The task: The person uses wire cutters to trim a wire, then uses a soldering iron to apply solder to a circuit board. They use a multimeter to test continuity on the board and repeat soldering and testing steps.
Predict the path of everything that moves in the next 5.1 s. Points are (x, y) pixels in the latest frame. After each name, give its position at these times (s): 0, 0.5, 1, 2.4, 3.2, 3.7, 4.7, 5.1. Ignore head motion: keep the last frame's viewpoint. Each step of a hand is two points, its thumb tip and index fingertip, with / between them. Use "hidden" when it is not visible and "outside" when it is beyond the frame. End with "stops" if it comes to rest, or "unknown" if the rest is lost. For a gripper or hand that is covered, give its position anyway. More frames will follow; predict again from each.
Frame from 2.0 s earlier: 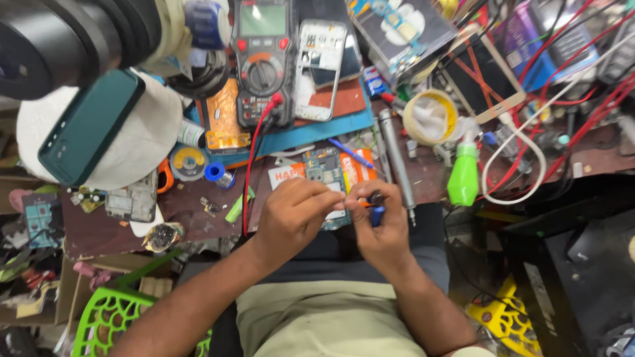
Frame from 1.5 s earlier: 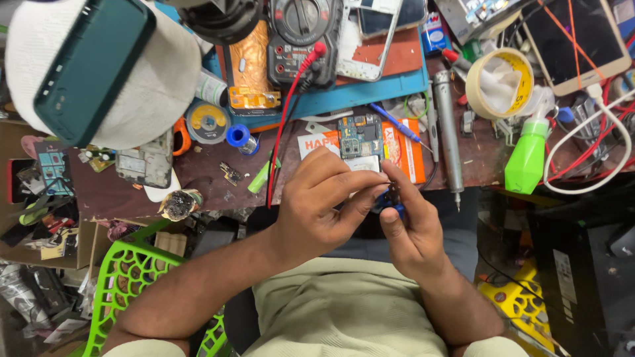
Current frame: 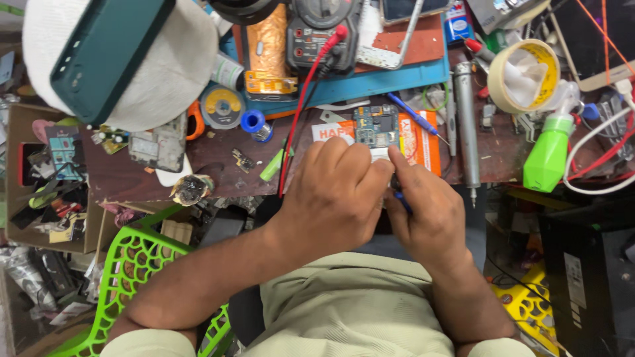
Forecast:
blue-handled wire cutters: (400, 194) (427, 224) (487, 212) (434, 223) (439, 251) (503, 196) (501, 99) (501, 99)
left hand: (388, 185)/(381, 172) (410, 229)/(380, 222) (422, 208)/(380, 228) (419, 216)/(417, 200) (439, 274)/(408, 252) (415, 205)/(389, 211) (422, 193)/(430, 176) (418, 197)/(417, 170)
right hand: (387, 193)/(392, 148) (410, 229)/(408, 176) (462, 206)/(487, 162) (417, 212)/(425, 168) (420, 281)/(458, 184) (482, 196)/(543, 141) (412, 196)/(402, 190) (427, 199)/(424, 189)

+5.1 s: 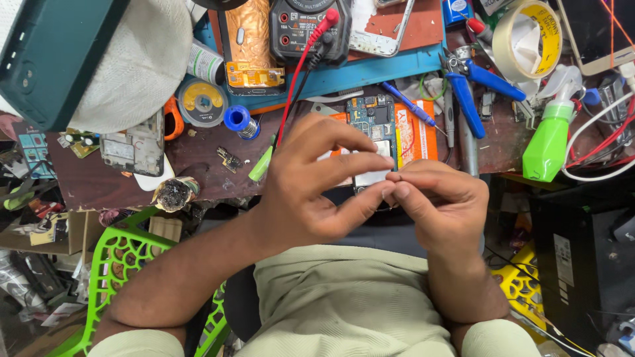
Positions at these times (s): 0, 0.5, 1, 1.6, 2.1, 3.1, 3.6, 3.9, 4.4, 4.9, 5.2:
left hand: (383, 187)/(379, 160) (380, 192)/(381, 180) (392, 207)/(388, 197) (392, 193)/(389, 181) (411, 195)/(406, 180) (367, 154)/(354, 151) (375, 144)/(364, 137) (376, 143)/(364, 136) (379, 146)/(369, 141) (386, 149)/(375, 140) (385, 149)/(372, 141)
right hand: (398, 186)/(395, 177) (385, 190)/(386, 179) (391, 192)/(393, 183) (392, 190)/(397, 174) (413, 173)/(418, 173) (374, 244)/(365, 234) outside outside (362, 225)/(363, 217) (477, 204)/(464, 177) (452, 202)/(431, 186)

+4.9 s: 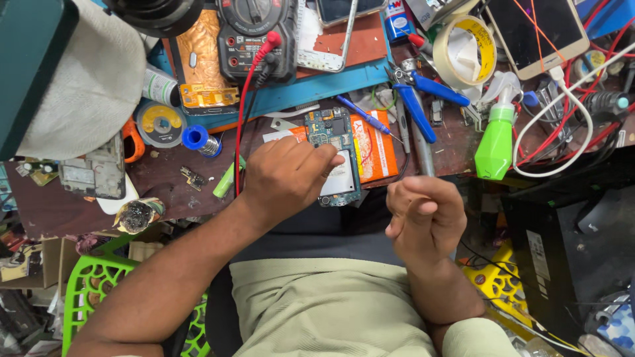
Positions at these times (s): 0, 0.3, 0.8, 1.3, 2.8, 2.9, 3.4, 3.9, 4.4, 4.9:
dark grey corded soldering iron: hidden hidden hidden hidden hidden hidden hidden hidden (426, 194) (363, 223)
small round flux container: (138, 215) (138, 215) (138, 215) (138, 215) (138, 215) (138, 215) (138, 215) (138, 215) (145, 215) (152, 214)
left hand: (342, 159)/(331, 151) (341, 159)/(329, 152) (339, 162)/(327, 158) (334, 169)/(321, 168) (338, 175)/(322, 175) (336, 179)/(316, 181) (331, 177)/(319, 180) (348, 195)/(339, 195) (184, 212)/(154, 211) (170, 226)/(137, 245)
right hand: (425, 206)/(412, 181) (403, 206)/(386, 191) (361, 227)/(362, 201) (368, 161)/(370, 146) outside outside outside (557, 146)/(541, 124) (407, 179)/(408, 166) (350, 216)/(335, 199)

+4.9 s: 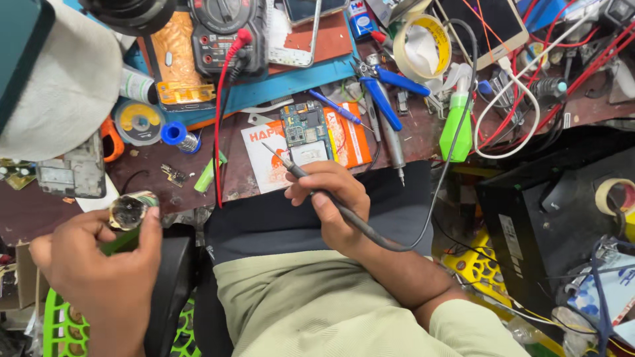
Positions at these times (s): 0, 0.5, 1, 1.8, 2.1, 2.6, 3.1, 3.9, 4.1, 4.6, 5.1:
dark grey corded soldering iron: (332, 201) (381, 177) (353, 178) (339, 172) (332, 181) (313, 185) (294, 172) (292, 174) (297, 175) (300, 179) (302, 181)
small round flux container: (130, 210) (244, 168) (235, 148) stops
left hand: (148, 221)/(116, 239) (258, 178)/(231, 183) (241, 180)/(218, 166) (221, 160)/(216, 160) (224, 158)/(218, 157) (224, 154)/(217, 164) (223, 152)/(216, 161) (224, 152)/(219, 158) (226, 153)/(221, 156) (229, 155)/(224, 154) (231, 155)/(226, 153)
right hand: (320, 196)/(305, 181) (377, 171)/(370, 139) (330, 164)/(331, 148) (307, 159)/(317, 154) (301, 166)/(307, 159) (282, 168)/(286, 162) (265, 161)/(262, 149) (258, 162)/(255, 152) (262, 163)/(259, 153) (264, 166)/(261, 157) (267, 169)/(262, 159)

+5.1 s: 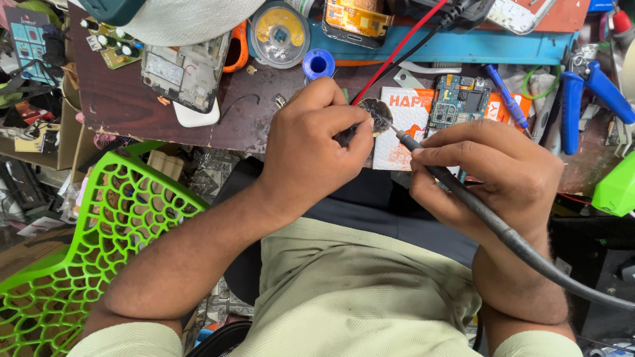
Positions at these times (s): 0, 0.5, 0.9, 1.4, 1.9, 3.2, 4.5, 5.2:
short thin black wire: hidden hidden hidden hidden (359, 155) (380, 201) hidden (392, 173)
dark grey corded soldering iron: (470, 200) (489, 200) (487, 200) (494, 174) (519, 195) (521, 196) (472, 251) (459, 253)
blue solder wire spool: (319, 65) (319, 65) (319, 65) (317, 66) (346, 123) (369, 164) (310, 87) (310, 87)
left hand: (368, 124)/(364, 120) (368, 126)/(362, 121) (282, 62)/(277, 67) (332, 85)/(324, 74) (352, 140)/(342, 139) (372, 187)/(362, 184) (370, 160)/(365, 155) (382, 178)/(376, 172)
right hand: (418, 163)/(426, 152) (439, 162)/(453, 153) (445, 163)/(462, 155) (515, 169)/(488, 162) (506, 185)/(510, 182) (509, 176)/(506, 182) (435, 218)/(476, 226) (423, 228)/(467, 240)

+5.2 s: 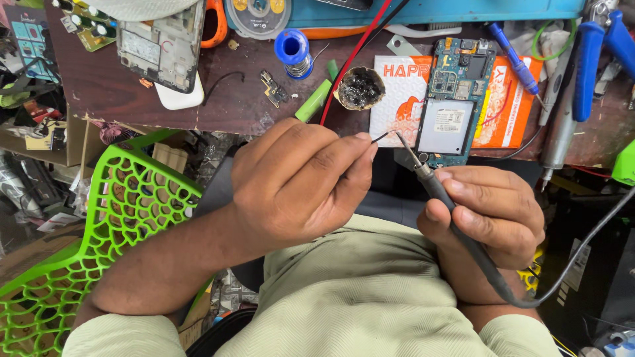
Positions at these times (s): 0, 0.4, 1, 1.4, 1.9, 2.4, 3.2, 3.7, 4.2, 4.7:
short thin black wire: (379, 138) (382, 139) (380, 140) (380, 136) (416, 114) (442, 97) (462, 95) (454, 101) (446, 108) (438, 114)
dark grey corded soldering iron: (458, 226) (454, 224) (455, 220) (509, 214) (581, 176) (544, 143) (544, 142) (547, 151) (526, 178) (519, 179)
left hand: (369, 145)/(360, 137) (369, 149)/(364, 139) (368, 148)/(363, 141) (368, 143)/(359, 134) (414, 165)/(411, 154) (421, 112)/(432, 94) (447, 106)/(451, 95) (448, 102)/(450, 91) (446, 102)/(452, 89) (438, 125)/(424, 131)
right hand: (420, 201)/(467, 211) (417, 196)/(461, 206) (419, 198)/(466, 208) (484, 183)/(535, 193) (549, 146)/(558, 143) (510, 111)/(537, 102) (516, 113)/(535, 113) (513, 118)/(547, 115) (494, 132)/(523, 136) (492, 140)/(516, 145)

